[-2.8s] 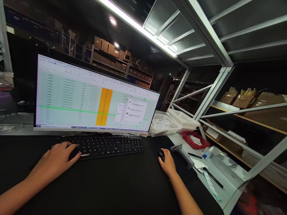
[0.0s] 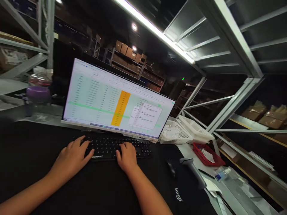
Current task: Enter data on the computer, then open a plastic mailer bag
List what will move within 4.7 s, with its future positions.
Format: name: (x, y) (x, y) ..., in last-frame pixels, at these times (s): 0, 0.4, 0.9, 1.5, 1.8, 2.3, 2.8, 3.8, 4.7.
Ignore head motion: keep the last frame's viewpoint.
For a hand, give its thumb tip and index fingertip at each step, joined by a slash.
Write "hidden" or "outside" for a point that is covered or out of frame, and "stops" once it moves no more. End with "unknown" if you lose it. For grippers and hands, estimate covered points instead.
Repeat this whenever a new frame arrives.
left hand: (92, 148)/(89, 141) (67, 146)/(77, 142) (84, 147)/(87, 143) (93, 155)/(95, 148) (94, 155)/(94, 148) (94, 154)/(96, 149) (93, 154)/(96, 150) (81, 153)/(89, 154) (92, 154)/(92, 150)
right hand: (117, 151)/(118, 145) (111, 158)/(109, 151) (110, 152)/(112, 144) (102, 156)/(103, 150) (99, 154)/(101, 145) (112, 154)/(108, 149) (116, 153)/(111, 152) (116, 154)/(112, 149) (103, 153)/(104, 146)

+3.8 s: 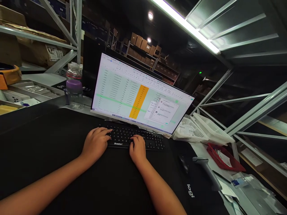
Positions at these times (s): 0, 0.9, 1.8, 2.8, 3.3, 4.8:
left hand: (105, 139)/(111, 141) (114, 141)/(113, 137) (114, 140)/(113, 139) (113, 140)/(114, 133) (98, 133)/(102, 137) (112, 141)/(112, 135)
right hand: (133, 143)/(130, 139) (122, 141)/(123, 135) (138, 140)/(132, 136) (126, 143)/(130, 129) (125, 144)/(124, 137) (121, 142)/(122, 135)

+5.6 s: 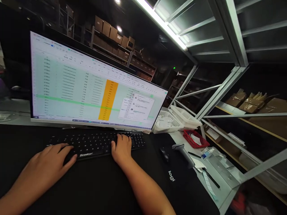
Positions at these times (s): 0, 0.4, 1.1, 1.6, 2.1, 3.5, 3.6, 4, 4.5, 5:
left hand: (73, 155)/(70, 148) (73, 155)/(71, 149) (70, 156)/(68, 148) (47, 159)/(59, 157) (59, 156)/(68, 150) (47, 157)/(59, 152) (47, 156)/(58, 152) (57, 156)/(59, 155) (57, 155)/(60, 154) (47, 155)/(59, 151)
right hand: (111, 142)/(116, 135) (111, 142)/(115, 135) (109, 144)/(113, 135) (102, 152)/(102, 143) (98, 152)/(98, 143) (90, 152)/(90, 145) (91, 153)/(92, 144) (88, 155)/(90, 146) (89, 153)/(91, 145) (91, 152)/(91, 144)

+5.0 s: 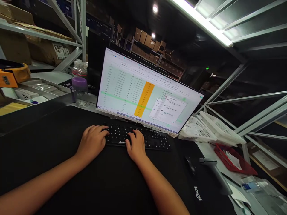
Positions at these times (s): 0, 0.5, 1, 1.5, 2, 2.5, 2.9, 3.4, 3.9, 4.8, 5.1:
left hand: (103, 135)/(109, 134) (105, 137)/(108, 138) (117, 142)/(119, 136) (117, 141)/(118, 135) (116, 141)/(118, 135) (115, 141)/(118, 135) (116, 141)/(117, 135) (116, 141)/(118, 135) (114, 139)/(113, 132) (111, 138)/(114, 134) (109, 136)/(112, 130)
right hand: (127, 140)/(127, 134) (133, 139)/(134, 131) (131, 140)/(133, 130) (143, 142)/(145, 136) (190, 157)/(189, 152) (188, 166)/(188, 156) (188, 166)/(187, 157) (188, 166)/(187, 157) (188, 165)/(188, 156) (128, 143)/(128, 134) (124, 144)/(125, 135)

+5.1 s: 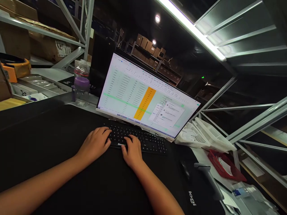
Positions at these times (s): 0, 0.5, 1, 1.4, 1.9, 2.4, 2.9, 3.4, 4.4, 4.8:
left hand: (109, 138)/(112, 132) (109, 140)/(111, 137) (114, 143)/(116, 139) (115, 143)/(116, 137) (115, 144)/(115, 138) (114, 144)/(115, 137) (114, 144)/(115, 138) (116, 141)/(116, 136) stops
right hand: (123, 146)/(124, 138) (129, 145)/(129, 138) (127, 142)/(131, 130) (127, 143)/(129, 135) (140, 139)/(144, 134) (140, 139)/(142, 134) (140, 139)/(142, 134) (140, 139)/(143, 134) (170, 213)/outside (185, 172)/(186, 160)

